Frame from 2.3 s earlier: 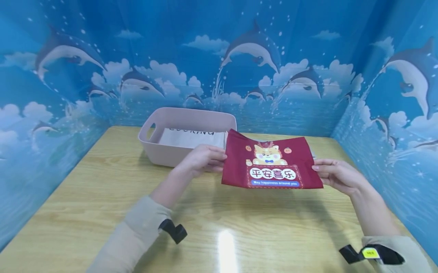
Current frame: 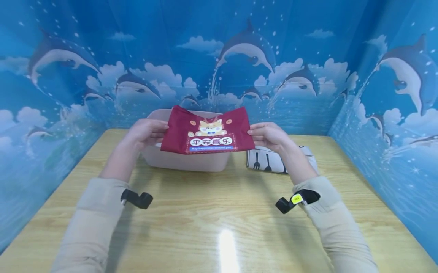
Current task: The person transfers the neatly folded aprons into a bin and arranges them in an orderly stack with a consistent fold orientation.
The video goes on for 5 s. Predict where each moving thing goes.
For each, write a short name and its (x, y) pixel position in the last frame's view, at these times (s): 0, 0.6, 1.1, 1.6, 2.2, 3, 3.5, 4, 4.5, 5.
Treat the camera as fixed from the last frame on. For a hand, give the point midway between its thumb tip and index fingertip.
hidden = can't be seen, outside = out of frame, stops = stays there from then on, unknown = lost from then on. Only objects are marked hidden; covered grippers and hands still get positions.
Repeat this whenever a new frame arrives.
red apron with cartoon print: (209, 132) (200, 132) (193, 131) (187, 128) (185, 127) (187, 126) (193, 140) stops
left hand: (169, 125) (161, 125) (155, 122) (150, 119) (150, 119) (153, 119) (152, 120) (159, 128) (180, 138) (200, 136)
right hand: (246, 130) (237, 131) (233, 130) (226, 128) (223, 126) (222, 126) (229, 124) (238, 133) (245, 145) (258, 152)

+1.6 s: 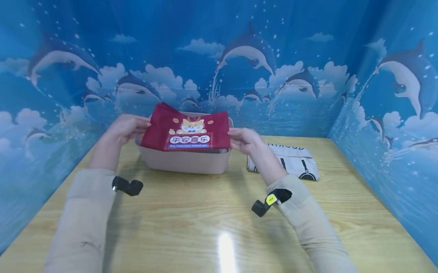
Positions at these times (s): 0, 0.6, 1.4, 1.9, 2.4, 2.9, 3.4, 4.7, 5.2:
red apron with cartoon print: (188, 130) (187, 129) (188, 129) (194, 142) stops
left hand: (150, 121) (151, 121) (153, 121) (152, 121) (159, 130) (180, 140) (201, 138) (259, 153) (263, 156)
right hand: (227, 130) (224, 128) (223, 127) (230, 126) (238, 135) (246, 147) (259, 154) (309, 156) (314, 157)

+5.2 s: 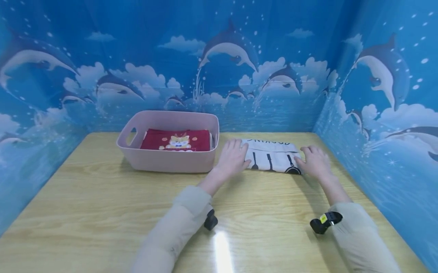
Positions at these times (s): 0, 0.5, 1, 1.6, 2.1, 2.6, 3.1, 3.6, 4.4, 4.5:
white apron with utensil print: (268, 156) (268, 156) (267, 155) (267, 155) (266, 158) (269, 161) (271, 165) (274, 166) stops
left hand: (248, 152) (242, 147) (238, 147) (235, 147) (234, 151) (237, 158) (240, 161) (242, 162) (245, 158) (245, 158)
right hand: (298, 152) (299, 149) (299, 151) (297, 155) (297, 159) (300, 162) (302, 166) (307, 167) (311, 165) (312, 165)

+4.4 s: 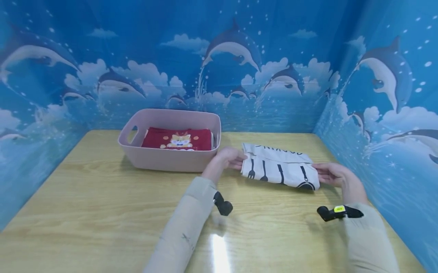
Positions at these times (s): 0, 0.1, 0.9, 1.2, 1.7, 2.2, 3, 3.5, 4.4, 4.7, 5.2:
white apron with utensil print: (279, 166) (279, 165) (286, 159) (287, 155) (281, 147) (264, 138) (238, 132) (222, 129) (195, 128) (188, 127) (182, 127)
left hand: (246, 158) (247, 158) (252, 151) (253, 146) (246, 136) (228, 128) (202, 123) (185, 119) (155, 120) (150, 119) (144, 121)
right hand: (312, 166) (313, 166) (322, 159) (323, 156) (318, 148) unknown

